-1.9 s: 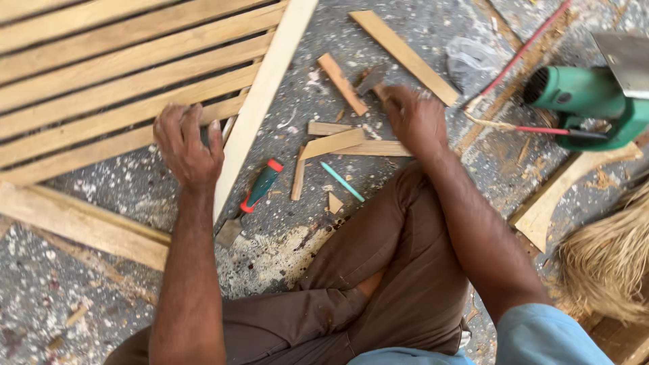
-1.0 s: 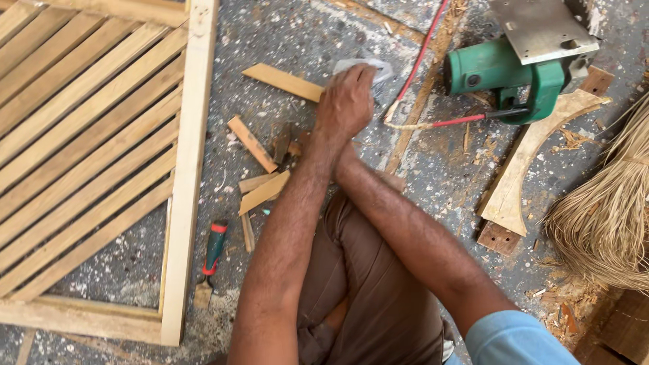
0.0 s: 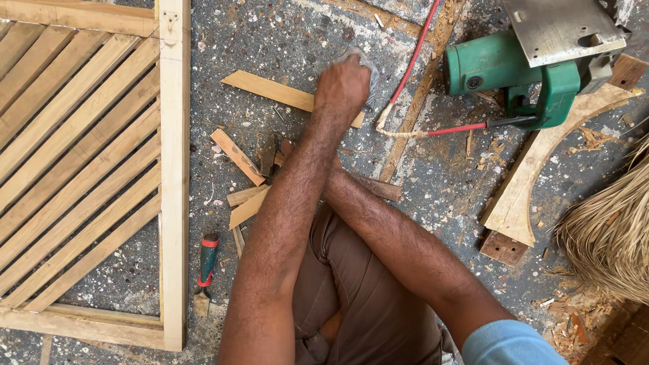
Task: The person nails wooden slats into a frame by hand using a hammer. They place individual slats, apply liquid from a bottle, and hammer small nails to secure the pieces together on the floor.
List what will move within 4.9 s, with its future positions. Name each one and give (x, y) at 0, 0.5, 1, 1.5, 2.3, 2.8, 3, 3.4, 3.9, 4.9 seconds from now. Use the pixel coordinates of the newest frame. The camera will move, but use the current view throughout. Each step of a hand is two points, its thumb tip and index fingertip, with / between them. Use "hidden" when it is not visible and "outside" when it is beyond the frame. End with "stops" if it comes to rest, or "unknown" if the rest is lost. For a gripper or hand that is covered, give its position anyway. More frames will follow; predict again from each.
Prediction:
hammer with wooden handle: (282, 159) (284, 159) (283, 168) (289, 174) (305, 167) (327, 153) (334, 150) (330, 154) (330, 151) (209, 186)
clear plastic bag of nails: (363, 71) (368, 74) (345, 102) stops
small bunch of dark nails: hidden hidden (287, 74) (287, 90) stops
left hand: (356, 75)/(352, 81) (364, 81)/(366, 74) (295, 64)/(295, 62) (274, 68)/(271, 68) (256, 104)/(251, 90) (164, 192)/(158, 194) (164, 192)/(158, 194) (168, 188)/(162, 192) (166, 190)/(162, 194) (172, 191)/(156, 188)
right hand: (287, 167)/(287, 151) (288, 167)/(288, 150) (293, 173)/(284, 155) (299, 178)/(289, 160) (299, 180)/(301, 153) (320, 170)/(328, 148) (324, 166)/(332, 143) (317, 173)/(332, 148) (316, 172)/(333, 155) (214, 199)/(196, 174)

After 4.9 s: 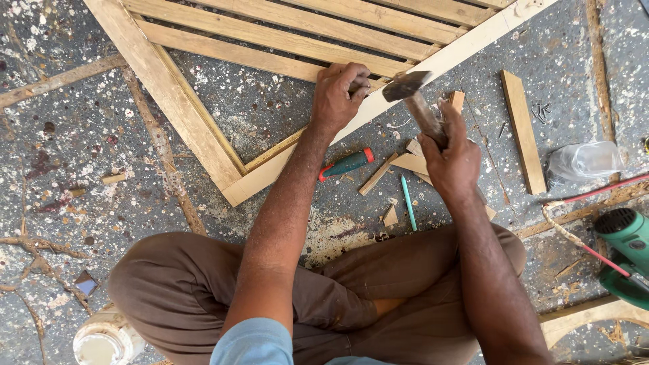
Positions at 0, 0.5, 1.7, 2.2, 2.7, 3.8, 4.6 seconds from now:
hammer with wooden handle: (426, 120) (408, 105) (518, 114) (532, 163) (535, 180) (535, 180) (538, 171)
short reddish wood block: (456, 103) (456, 103) (456, 103) (456, 103) (433, 136) (401, 135) (401, 131)
slatted wooden frame: (289, 43) (289, 43) (289, 43) (289, 43) (285, 52) (281, 78) (251, 85)
left hand: (369, 88)/(367, 75) (368, 85)/(364, 63) (383, 74)/(379, 56) (349, 128)/(335, 96) (348, 151)/(337, 114) (348, 152)/(335, 112) (362, 98)/(365, 78)
right hand: (422, 134)/(446, 105) (405, 119)/(404, 97) (511, 125)/(528, 99) (512, 145)/(542, 126) (443, 148)/(440, 133) (410, 141)/(414, 123) (527, 182)/(550, 163)

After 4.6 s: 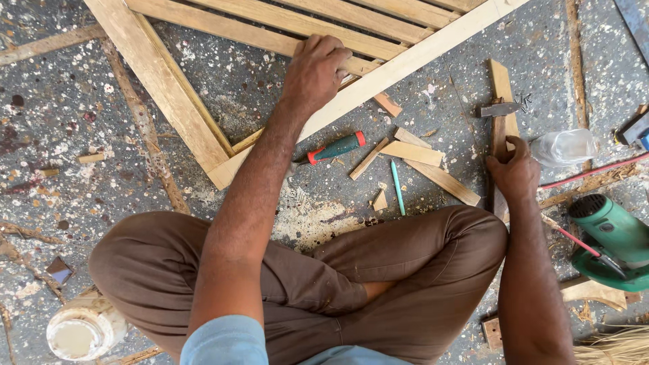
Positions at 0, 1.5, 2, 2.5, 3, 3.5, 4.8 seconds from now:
hammer with wooden handle: (500, 148) (399, 82) (393, 92) (416, 81) (406, 82) (408, 80) (594, 134)
left hand: (344, 75)/(347, 54) (341, 67)/(347, 67) (343, 65)/(352, 65) (353, 74)/(356, 61) (350, 54)/(359, 53) (350, 48)/(356, 56) (502, 80)/(497, 79)
right hand: (490, 159)/(509, 142) (402, 97)/(402, 82) (402, 104)/(404, 88) (413, 109)/(414, 91) (411, 97)/(412, 78) (411, 109)/(416, 94) (572, 130)/(593, 139)

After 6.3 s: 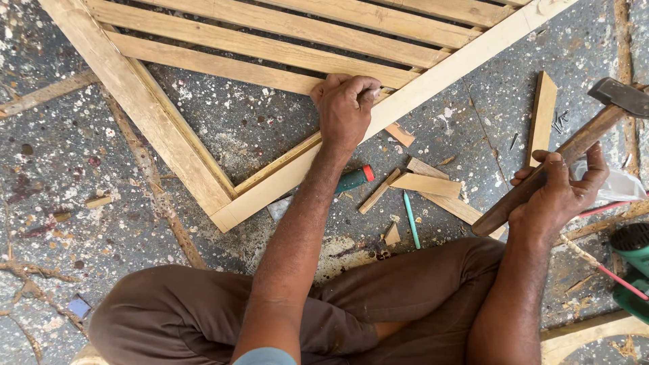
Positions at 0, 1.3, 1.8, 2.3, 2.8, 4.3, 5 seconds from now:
hammer with wooden handle: (568, 152) (428, 113) (422, 120) (444, 96) (423, 120) (421, 112) (478, 145)
left hand: (377, 92)/(376, 87) (385, 96)/(378, 65) (382, 95)/(376, 67) (387, 124)/(369, 74) (386, 141)/(364, 76) (380, 141)/(361, 73) (450, 119)/(450, 113)
right hand: (552, 162)/(591, 147) (433, 137)/(439, 108) (428, 136)/(425, 112) (440, 127)/(449, 95) (426, 136)/(422, 111) (424, 130)/(432, 107) (467, 152)/(490, 134)

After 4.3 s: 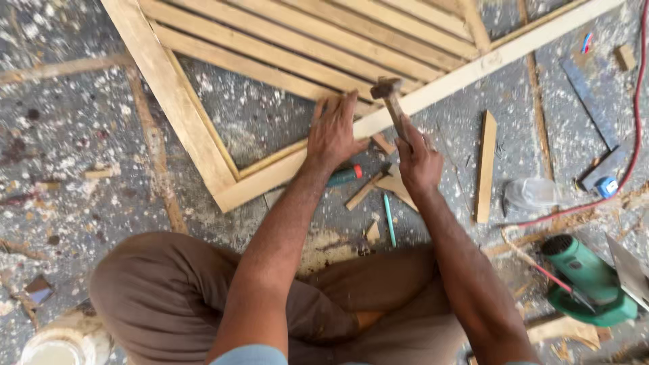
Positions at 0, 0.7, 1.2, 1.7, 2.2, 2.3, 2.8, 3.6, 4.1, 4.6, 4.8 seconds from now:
hammer with wooden handle: (400, 122) (447, 145) (407, 131) (417, 121) (426, 155) (428, 152) (428, 154) (425, 150) (416, 152) (397, 143) (389, 140)
left hand: (366, 147)/(351, 88) (428, 118)/(429, 113) (485, 132)/(486, 130) (493, 131)/(499, 130) (365, 100)/(365, 92) (351, 108)/(353, 101) (356, 114)/(355, 112) (354, 113)/(354, 110) (357, 114)/(357, 112) (356, 117)/(356, 100) (356, 117)/(354, 100)
right hand: (402, 136)/(408, 118) (440, 148)/(454, 137) (406, 150)/(410, 135) (405, 138)/(415, 126) (418, 155)/(435, 145) (420, 156)/(438, 144) (418, 159)/(440, 145) (416, 165)/(437, 144) (407, 169)/(427, 146) (398, 161)/(409, 141) (390, 162)/(396, 142)

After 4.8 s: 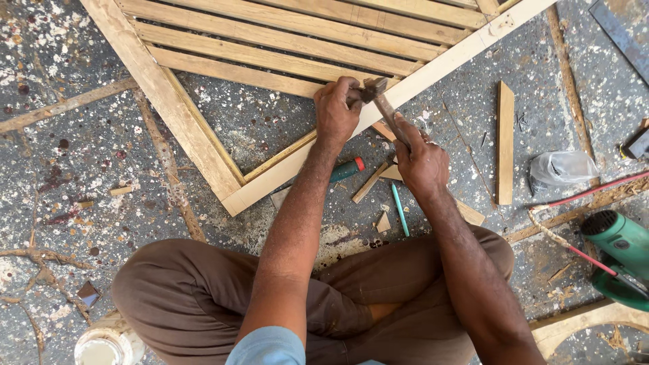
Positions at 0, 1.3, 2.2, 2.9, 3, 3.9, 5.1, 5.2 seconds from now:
hammer with wooden handle: (393, 120) (396, 113) (393, 111) (399, 111) (398, 120) (477, 127) (448, 139) (448, 139)
short reddish wood block: (383, 131) (383, 131) (383, 131) (383, 131) (383, 131) (383, 131) (334, 88) (258, 98)
slatted wooden frame: (286, 51) (286, 51) (286, 51) (286, 51) (286, 51) (308, 43) (297, 36) (292, 36)
left hand: (362, 100)/(357, 83) (365, 125)/(343, 77) (366, 127)/(346, 81) (370, 133)/(348, 88) (370, 131)/(348, 83) (186, 115)/(157, 116) (171, 95)/(183, 114) (161, 93)/(178, 116)
right hand: (396, 141)/(401, 121) (398, 133)/(404, 109) (399, 131)/(399, 112) (406, 133)/(403, 111) (404, 132)/(406, 108) (464, 127)/(501, 107) (363, 117)/(367, 108) (292, 113)/(290, 100)

